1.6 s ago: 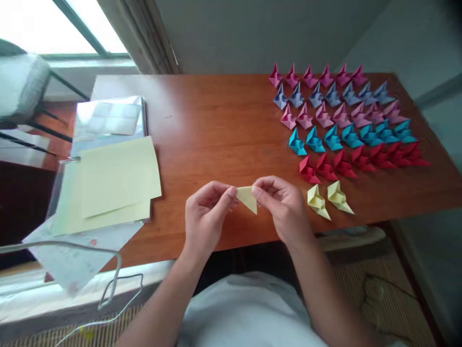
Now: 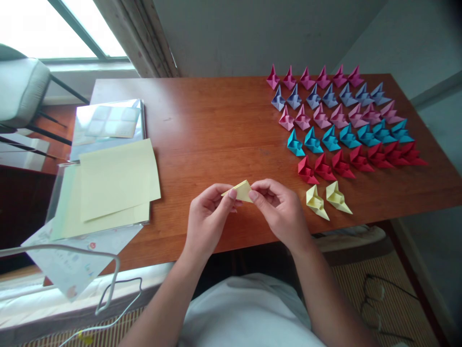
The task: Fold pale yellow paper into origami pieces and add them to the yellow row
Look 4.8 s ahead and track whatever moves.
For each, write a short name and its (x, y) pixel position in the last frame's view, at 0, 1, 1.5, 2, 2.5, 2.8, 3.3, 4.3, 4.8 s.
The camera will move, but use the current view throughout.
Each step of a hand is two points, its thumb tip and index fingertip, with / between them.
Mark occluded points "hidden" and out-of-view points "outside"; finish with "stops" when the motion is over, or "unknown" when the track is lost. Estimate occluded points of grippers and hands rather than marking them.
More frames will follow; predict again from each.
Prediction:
pale yellow folded origami paper: (240, 192) (243, 204) (241, 198) (245, 193) (247, 192) (246, 192) (237, 196) (235, 203) (243, 201)
left hand: (240, 191)/(240, 196) (247, 202)/(244, 199) (240, 192)/(238, 183) (244, 192)/(241, 185) (248, 199)/(246, 186) (248, 205)/(254, 190) (240, 202)/(246, 194) (240, 202)/(240, 193) (241, 197)/(246, 186)
right hand: (249, 193)/(249, 195) (248, 201)/(247, 205) (256, 191)/(249, 182) (249, 198)/(246, 186) (251, 199)/(246, 186) (251, 201)/(245, 189) (248, 206)/(236, 195) (249, 208)/(234, 198) (257, 205)/(238, 193)

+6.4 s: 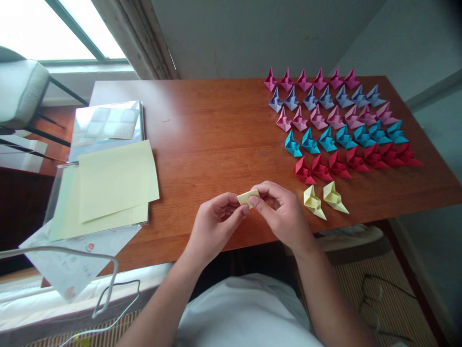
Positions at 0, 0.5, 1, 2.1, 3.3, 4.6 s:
pale yellow folded origami paper: (248, 199) (248, 202) (242, 197) stops
left hand: (256, 213)/(244, 214) (256, 210)/(245, 217) (252, 204)/(236, 218) (235, 198)/(236, 191) (234, 203)/(240, 202) (233, 193)/(237, 186)
right hand: (249, 198)/(249, 200) (252, 194)/(251, 200) (247, 195)/(245, 200) (244, 192)/(239, 196) (241, 200)/(238, 203) (245, 191)/(248, 193)

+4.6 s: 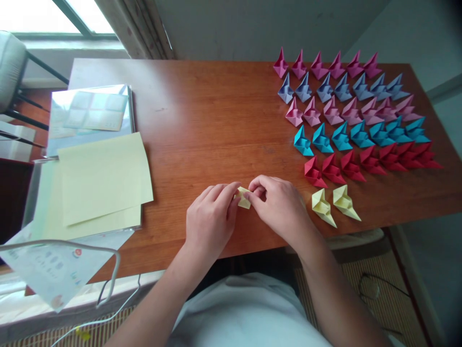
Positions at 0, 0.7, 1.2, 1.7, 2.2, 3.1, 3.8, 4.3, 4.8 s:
pale yellow folded origami paper: (243, 198) (244, 200) (244, 205) (247, 200) (252, 202) (253, 204) (249, 198) (252, 211) (248, 198)
left hand: (235, 196)/(239, 188) (237, 198)/(246, 191) (240, 205)/(248, 198) (256, 206)/(253, 205) (261, 210)/(261, 209) (256, 206)/(254, 213) (252, 209)/(247, 214) (257, 218)/(252, 225) (251, 207)/(246, 212)
right hand: (248, 193)/(251, 194) (248, 192)/(249, 195) (248, 201)/(250, 205) (253, 195)/(249, 198) (254, 197)/(256, 203) (257, 194)/(253, 201) (249, 204)/(255, 213) (247, 203)/(251, 213) (250, 201)/(259, 216)

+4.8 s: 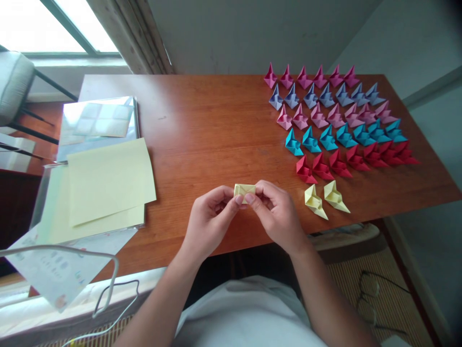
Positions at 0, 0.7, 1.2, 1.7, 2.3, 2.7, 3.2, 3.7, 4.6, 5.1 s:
pale yellow folded origami paper: (245, 193) (247, 205) (239, 190) (241, 192) (242, 202) (238, 194) (242, 195) (239, 199) (236, 192) (245, 195)
left hand: (247, 200)/(243, 206) (252, 210)/(252, 207) (241, 196)/(238, 198) (245, 204)/(246, 192) (253, 209)/(248, 194) (252, 203)/(247, 198) (248, 198)/(248, 198) (242, 192)/(246, 200) (251, 200)/(248, 191) (252, 200)/(250, 190)
right hand: (247, 195)/(255, 209) (249, 191)/(251, 205) (254, 184)/(240, 192) (252, 192)/(247, 193) (251, 196)/(246, 190) (246, 197)/(247, 201) (249, 193)/(247, 196) (246, 199)/(240, 199) (251, 201)/(238, 188) (257, 191)/(253, 202)

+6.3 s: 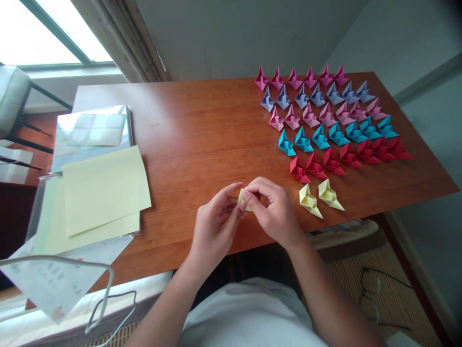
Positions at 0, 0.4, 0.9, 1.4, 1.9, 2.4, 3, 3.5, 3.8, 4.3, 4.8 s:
left hand: (250, 207)/(244, 188) (248, 205)/(244, 190) (248, 208)/(245, 189) (247, 202)/(238, 201) (244, 201)/(240, 203) (251, 201)/(247, 200) (246, 202)/(240, 194) (252, 213)/(242, 212) (252, 216)/(240, 214) (239, 209)/(235, 214) (235, 208)/(236, 203)
right hand: (242, 192)/(243, 206) (248, 185)/(246, 204) (241, 194)/(247, 204) (243, 200)/(247, 206) (243, 205)/(245, 213) (247, 201)/(252, 214) (244, 198)/(243, 202) (246, 197)/(247, 204) (242, 205)/(246, 210) (240, 204)/(242, 207) (245, 202)/(244, 202)

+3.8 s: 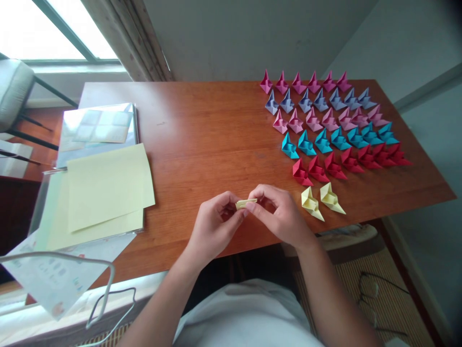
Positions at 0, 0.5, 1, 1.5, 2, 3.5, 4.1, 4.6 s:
left hand: (256, 216)/(244, 214) (243, 209)/(239, 214) (239, 208)/(240, 204) (239, 205)/(243, 208) (236, 204)/(243, 204) (236, 205)/(241, 208) (229, 205)/(235, 206) (225, 206)/(229, 206)
right hand: (247, 205)/(250, 210) (245, 205)/(246, 208) (249, 203)/(248, 203) (247, 204)/(245, 206) (250, 200)/(243, 201) (250, 204)/(246, 207) (255, 201)/(249, 201) (260, 204)/(255, 206)

